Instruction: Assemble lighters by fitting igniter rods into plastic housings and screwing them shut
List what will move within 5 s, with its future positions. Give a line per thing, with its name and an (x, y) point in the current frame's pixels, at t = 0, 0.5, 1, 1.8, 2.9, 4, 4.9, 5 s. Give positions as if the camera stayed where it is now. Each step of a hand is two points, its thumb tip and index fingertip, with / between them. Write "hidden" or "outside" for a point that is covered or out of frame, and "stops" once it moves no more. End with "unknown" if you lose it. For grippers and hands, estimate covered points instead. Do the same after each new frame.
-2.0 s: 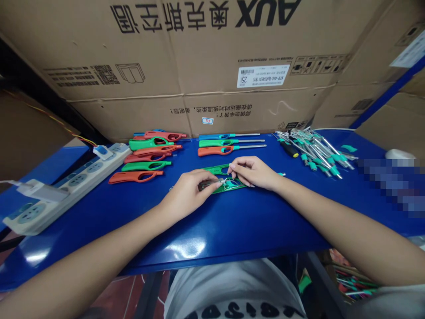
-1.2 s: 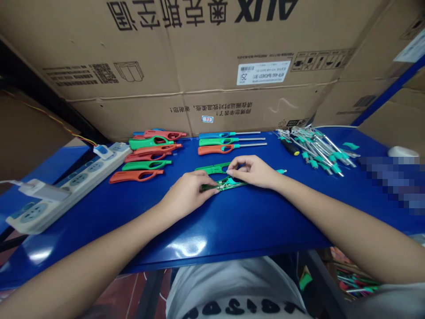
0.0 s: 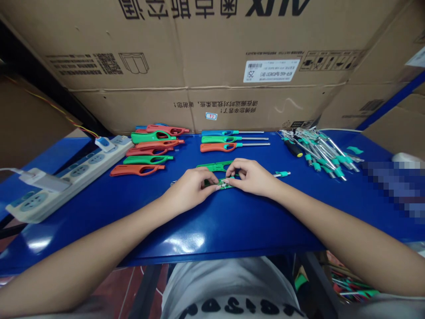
green housing cover half: (215, 167) (215, 167) (215, 167) (215, 167) (215, 167) (227, 160) (225, 176) (225, 177)
left hand: (220, 187)/(219, 186) (220, 186)/(220, 186) (217, 187)/(219, 189) (225, 194)/(231, 186) (219, 189)/(232, 186) (223, 183)/(230, 177) (218, 184)/(219, 177) (218, 185)/(219, 178)
right hand: (226, 181)/(227, 179) (226, 182)/(227, 179) (233, 178)/(235, 179) (244, 183)/(239, 183) (246, 180)/(244, 184) (243, 162)/(243, 162) (236, 181)/(230, 171) (237, 183)/(230, 172)

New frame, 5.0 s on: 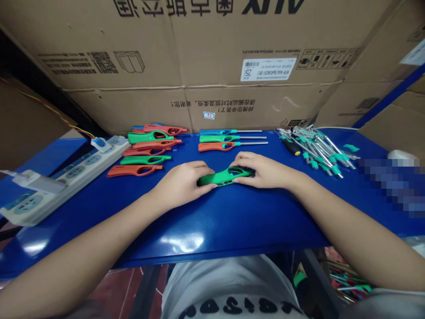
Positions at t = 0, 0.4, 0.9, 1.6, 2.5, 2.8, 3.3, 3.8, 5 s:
green lighter housing with metal igniter rod: (227, 182) (227, 182) (228, 182) (227, 178) (228, 173) (228, 171) (226, 171) (226, 167) (214, 169)
green housing cover half: (223, 176) (224, 178) (224, 179) (224, 175) (225, 171) (226, 169) (223, 170) (223, 166) (212, 169)
left hand: (216, 184)/(217, 177) (216, 187)/(217, 179) (217, 189)/(217, 181) (220, 183)/(218, 178) (218, 180)/(215, 177) (216, 178)/(213, 175) (219, 181)/(220, 168) (217, 178)/(217, 168) (211, 176)/(212, 170)
right hand: (235, 182)/(228, 172) (237, 183)/(229, 174) (236, 185)/(229, 174) (235, 180)/(234, 178) (235, 175)/(237, 171) (238, 171)/(240, 170) (237, 173)/(227, 165) (239, 168)/(231, 161) (250, 158)/(246, 156)

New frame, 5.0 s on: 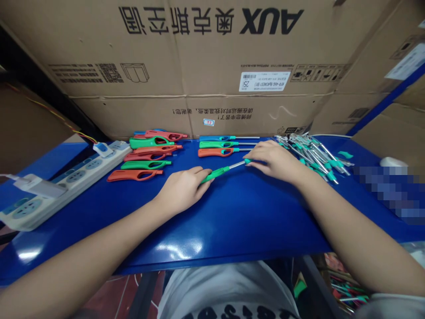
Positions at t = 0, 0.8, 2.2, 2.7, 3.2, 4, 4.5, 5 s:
green lighter housing with metal igniter rod: (214, 175) (217, 183) (221, 173) (219, 176) (222, 180) (224, 181) (236, 186) (239, 189)
green housing cover half: (212, 175) (215, 181) (219, 173) (216, 176) (219, 179) (222, 180) (232, 186) (235, 189)
black and yellow screwdriver: (287, 152) (287, 152) (287, 152) (287, 152) (287, 152) (287, 152) (291, 144) (295, 138)
left hand: (211, 181)/(211, 176) (219, 188)/(212, 199) (209, 181)/(213, 175) (212, 184)/(207, 188) (211, 186)/(213, 182) (214, 186)/(218, 178) (217, 195)/(221, 183) (217, 198)/(224, 190)
right hand: (248, 164)/(244, 162) (235, 180)/(230, 179) (239, 174)/(234, 172) (239, 177)/(230, 174) (240, 178)/(231, 177) (237, 182)/(238, 183) (269, 155)/(274, 153) (290, 140)/(296, 138)

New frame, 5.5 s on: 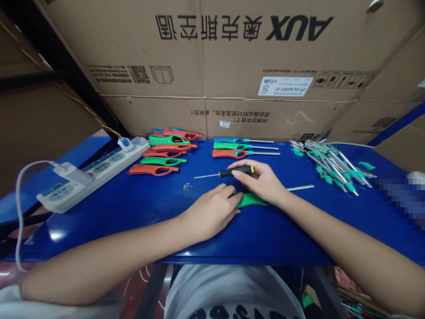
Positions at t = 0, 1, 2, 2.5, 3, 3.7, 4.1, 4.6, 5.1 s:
green lighter housing with metal igniter rod: (252, 200) (260, 196) (262, 195) (263, 195) (264, 194) (258, 196) stops
green housing cover half: (249, 200) (257, 196) (259, 195) (260, 195) (261, 194) (255, 195) stops
black and yellow screwdriver: (231, 172) (270, 155) (272, 158) (278, 158) (266, 161) (269, 165) (271, 167) (272, 169) (254, 166)
small metal screw: hidden (236, 178) (241, 185) (246, 192) (246, 199) hidden hidden hidden hidden
left hand: (238, 210)/(242, 199) (246, 200)/(246, 183) (243, 190)/(245, 191) (247, 197)/(248, 200) (249, 204)/(248, 207) (246, 209)/(251, 189) (245, 206)/(252, 192) (245, 206)/(252, 193) (245, 206)/(251, 196)
right hand: (233, 173)/(229, 169) (279, 138)/(270, 150) (278, 138)/(271, 152) (283, 146)/(270, 150) (264, 159)/(258, 125) (258, 168)/(261, 143) (255, 172)/(258, 148) (255, 178)/(254, 150) (236, 175)/(234, 150)

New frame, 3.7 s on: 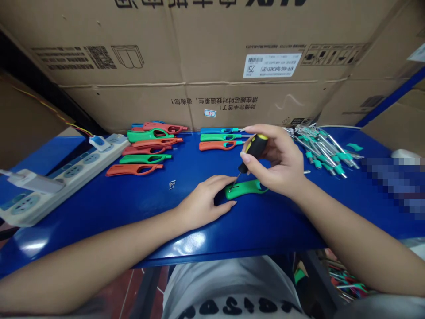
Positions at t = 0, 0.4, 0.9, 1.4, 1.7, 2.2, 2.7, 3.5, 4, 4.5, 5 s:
black and yellow screwdriver: (248, 158) (248, 160) (247, 162) (231, 159) (233, 159) (241, 161) (245, 163) (245, 162) (242, 167) (238, 160) (238, 159)
right hand: (243, 159)/(244, 132) (240, 165)/(241, 137) (240, 171)/(237, 140) (220, 169)/(217, 141) (228, 150)/(216, 135) (230, 158)/(228, 138) (235, 161)/(228, 143) (233, 165)/(230, 143) (245, 164)/(231, 144) (248, 146)/(225, 138) (243, 149)/(224, 133)

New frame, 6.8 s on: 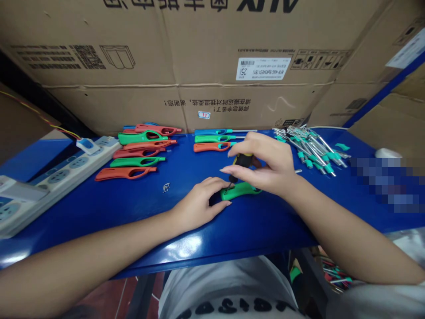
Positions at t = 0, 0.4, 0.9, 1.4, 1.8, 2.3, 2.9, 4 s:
green lighter housing with metal igniter rod: (242, 190) (242, 191) (242, 190) (239, 192) (240, 191) (240, 191) (240, 190) (234, 185)
green housing cover half: (239, 190) (239, 191) (239, 190) (236, 192) (237, 191) (237, 191) (237, 190) (231, 185)
black and yellow screwdriver: (239, 166) (232, 167) (237, 165) (234, 170) (237, 170) (233, 169) (230, 167) (295, 111)
left hand: (231, 202)/(235, 190) (230, 202)/(234, 191) (230, 202)/(235, 190) (231, 202)/(234, 191) (230, 202)/(235, 190) (230, 202)/(235, 190) (231, 203)/(235, 190) (217, 193)/(223, 179)
right hand: (228, 173)/(220, 158) (224, 176)/(216, 158) (227, 175)/(217, 155) (228, 173)/(220, 159) (227, 173)/(217, 157) (230, 160)/(219, 143) (229, 161)/(216, 155) (284, 114)/(287, 109)

